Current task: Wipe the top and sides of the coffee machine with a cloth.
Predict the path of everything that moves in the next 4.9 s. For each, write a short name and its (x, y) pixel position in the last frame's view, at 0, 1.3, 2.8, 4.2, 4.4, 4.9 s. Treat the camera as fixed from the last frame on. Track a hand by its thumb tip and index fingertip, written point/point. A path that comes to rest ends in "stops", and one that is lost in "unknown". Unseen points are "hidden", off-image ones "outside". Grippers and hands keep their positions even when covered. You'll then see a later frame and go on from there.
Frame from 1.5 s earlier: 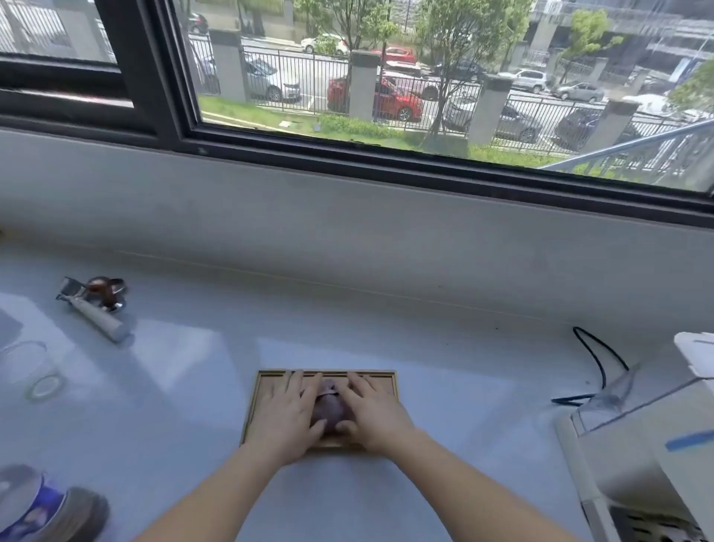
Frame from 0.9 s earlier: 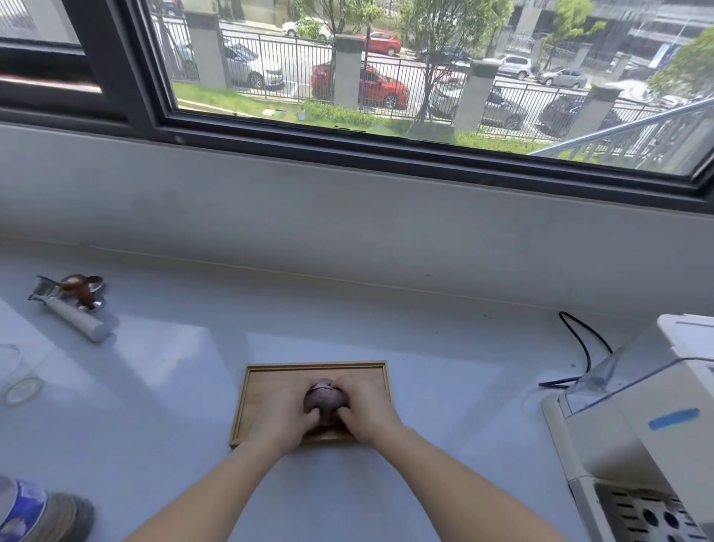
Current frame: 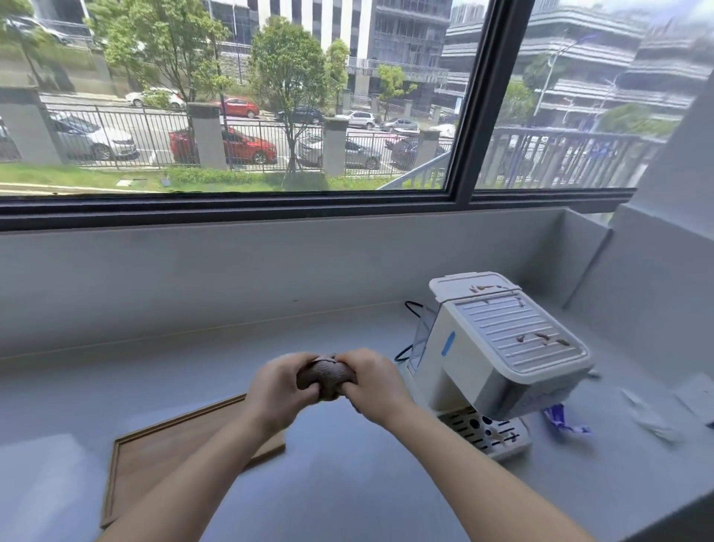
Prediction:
brown cleaning cloth: (326, 377) (570, 365) (526, 335) (505, 314) (484, 309) (474, 312)
left hand: (314, 392)/(329, 367) (565, 382)/(561, 339) (517, 360)/(516, 363) (525, 353)/(518, 347) (523, 354)/(516, 346) (524, 356)/(518, 338)
right hand: (347, 386)/(328, 364) (588, 379)/(567, 336) (519, 323)/(514, 315) (504, 306)/(502, 299) (482, 302)/(482, 293) (474, 305)/(465, 297)

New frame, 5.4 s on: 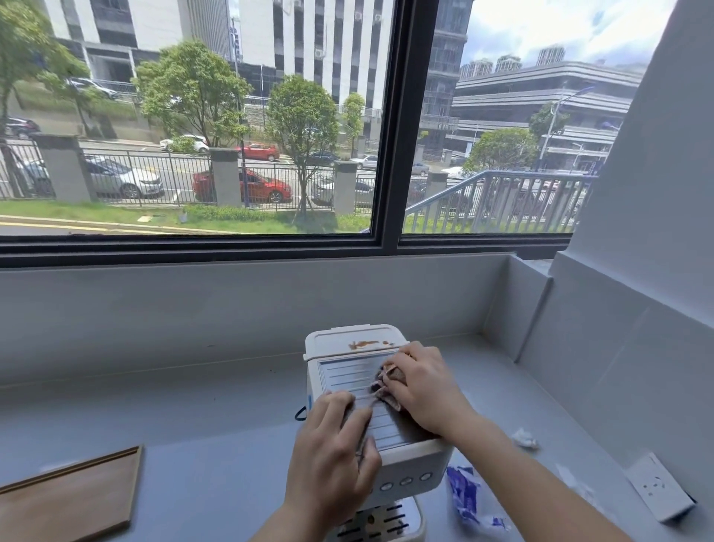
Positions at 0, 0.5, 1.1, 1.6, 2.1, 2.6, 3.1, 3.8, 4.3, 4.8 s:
brown cleaning cloth: (388, 383) (390, 372) (371, 344) (346, 347) (335, 345) (324, 351) (346, 359) (377, 335) (352, 348) (371, 414)
left hand: (365, 437)/(366, 418) (368, 437)/(368, 417) (366, 438)/(369, 415) (364, 438)/(368, 417) (364, 437)/(368, 415) (363, 439)/(366, 414) (372, 442)/(372, 419) (379, 336)/(384, 333) (344, 355)/(348, 352) (365, 420)/(369, 412)
right hand: (386, 377)/(386, 366) (395, 364)/(393, 357) (376, 326)/(384, 327) (345, 336)/(351, 335) (324, 346)/(334, 333) (321, 347)/(323, 333) (351, 366)/(358, 324) (402, 372)/(401, 380) (402, 370)/(403, 378) (417, 372)/(403, 376)

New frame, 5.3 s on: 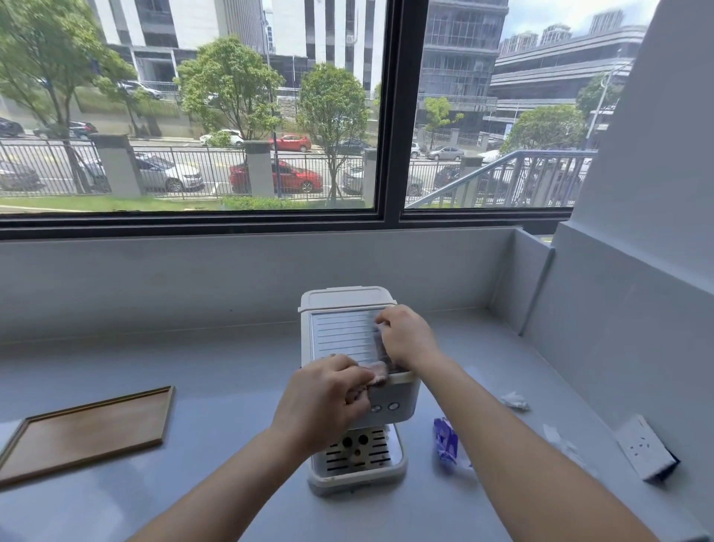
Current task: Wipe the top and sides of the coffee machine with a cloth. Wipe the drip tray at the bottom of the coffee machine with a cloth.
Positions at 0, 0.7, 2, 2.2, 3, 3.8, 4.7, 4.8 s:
brown cleaning cloth: (369, 378) (368, 450) (394, 517) (369, 506) (344, 515) (384, 463) (382, 452) (379, 445)
left hand: (364, 389)/(376, 377) (358, 407)/(377, 399) (325, 478)/(309, 452) (319, 478)/(305, 450) stops
right hand: (386, 323)/(376, 322) (345, 463)/(364, 389) outside/(405, 494) (375, 527)/(375, 500) (353, 529)/(353, 521) (386, 462)/(380, 453) (376, 441)/(371, 433) (377, 431)/(375, 427)

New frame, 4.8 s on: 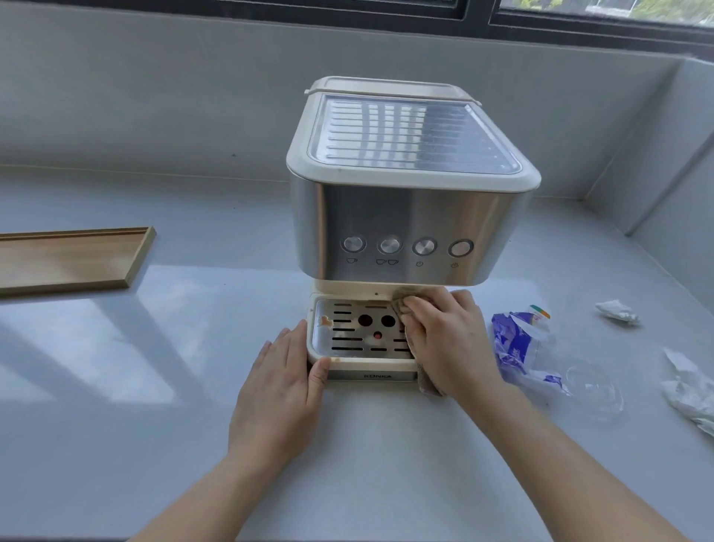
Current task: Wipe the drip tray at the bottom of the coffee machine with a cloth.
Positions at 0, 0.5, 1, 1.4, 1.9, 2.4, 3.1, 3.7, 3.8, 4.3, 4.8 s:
brown cleaning cloth: (411, 330) (434, 337) (358, 332) (355, 336) (348, 337) (354, 327) (355, 322) (378, 334) (359, 328) (405, 319) (333, 323)
left hand: (320, 357)/(302, 316) (321, 355)/(304, 317) (321, 356)/(303, 316) (317, 354)/(303, 316) (305, 351)/(304, 318) stops
right hand: (411, 311)/(408, 307) (424, 286)/(432, 306) (366, 378)/(355, 346) (378, 352)/(359, 343) (351, 375)/(322, 352) (346, 364)/(324, 339) (347, 361)/(327, 337) (389, 320)/(376, 314) (362, 320)/(351, 312) (392, 278)/(393, 307) (335, 329)/(324, 310)

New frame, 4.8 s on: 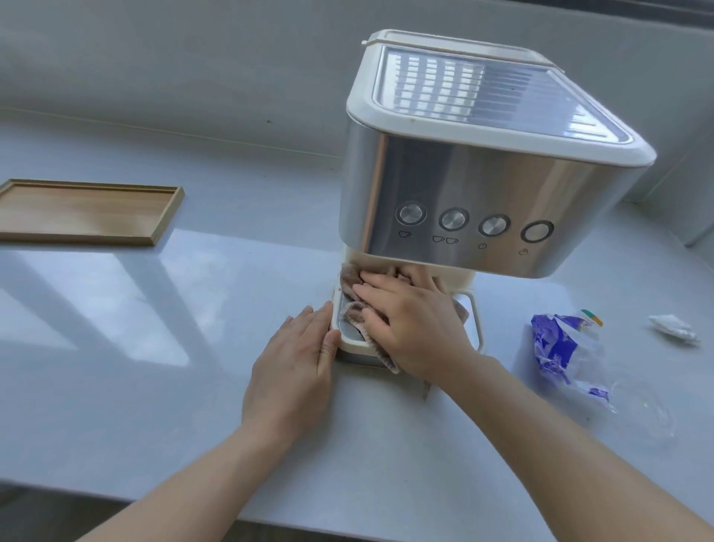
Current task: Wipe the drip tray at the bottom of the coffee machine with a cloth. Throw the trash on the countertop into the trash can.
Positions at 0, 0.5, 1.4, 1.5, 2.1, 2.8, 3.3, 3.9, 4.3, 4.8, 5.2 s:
brown cleaning cloth: (361, 304) (363, 307) (364, 325) (376, 314) (423, 314) (432, 397) (387, 385) (360, 399) (297, 383) (220, 346) (183, 338)
left hand: (330, 329)/(332, 297) (331, 330)/(338, 305) (325, 331)/(341, 317) (327, 328)/(341, 311) (324, 327)/(340, 314) (324, 328)/(340, 320) (329, 330)/(345, 327) (370, 465)/(365, 378) (243, 430)/(239, 416) (46, 380)/(45, 372) outside
right hand: (363, 311)/(353, 289) (371, 327)/(354, 310) (374, 337)/(350, 325) (398, 318)/(377, 311) (444, 330)/(437, 323) (444, 423)/(453, 393) (395, 427)/(397, 394) (385, 439)/(383, 386) (290, 412)/(295, 377) (97, 355)/(143, 330) (14, 324)/(64, 298)

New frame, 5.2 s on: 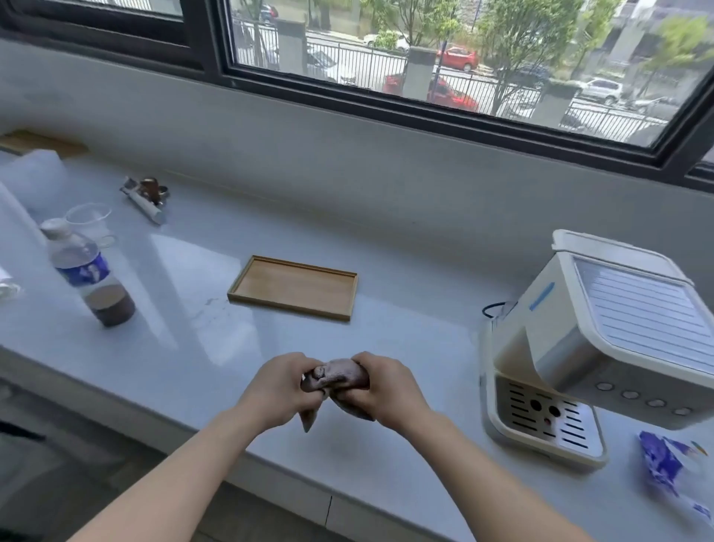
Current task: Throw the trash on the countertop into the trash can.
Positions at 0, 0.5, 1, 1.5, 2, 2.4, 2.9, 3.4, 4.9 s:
brown cleaning cloth: (334, 381) (333, 386) (334, 395) (336, 394) (353, 398) (324, 391) stops
purple and white plastic wrapper: (672, 467) (672, 467) (672, 467) (672, 467) (672, 467) (672, 467) (672, 467) (672, 467) outside
left hand: (320, 393)/(315, 390) (315, 393)/(311, 386) (316, 406)/(327, 382) (314, 405)/(326, 379) (355, 399)/(353, 360) (427, 413)/(421, 374) (608, 514)/(592, 466) outside outside
right hand: (338, 390)/(351, 374) (336, 398)/(346, 380) (343, 407)/(342, 373) (354, 412)/(352, 371) (386, 403)/(396, 368) (452, 429)/(462, 394) (652, 532)/(651, 489) outside outside

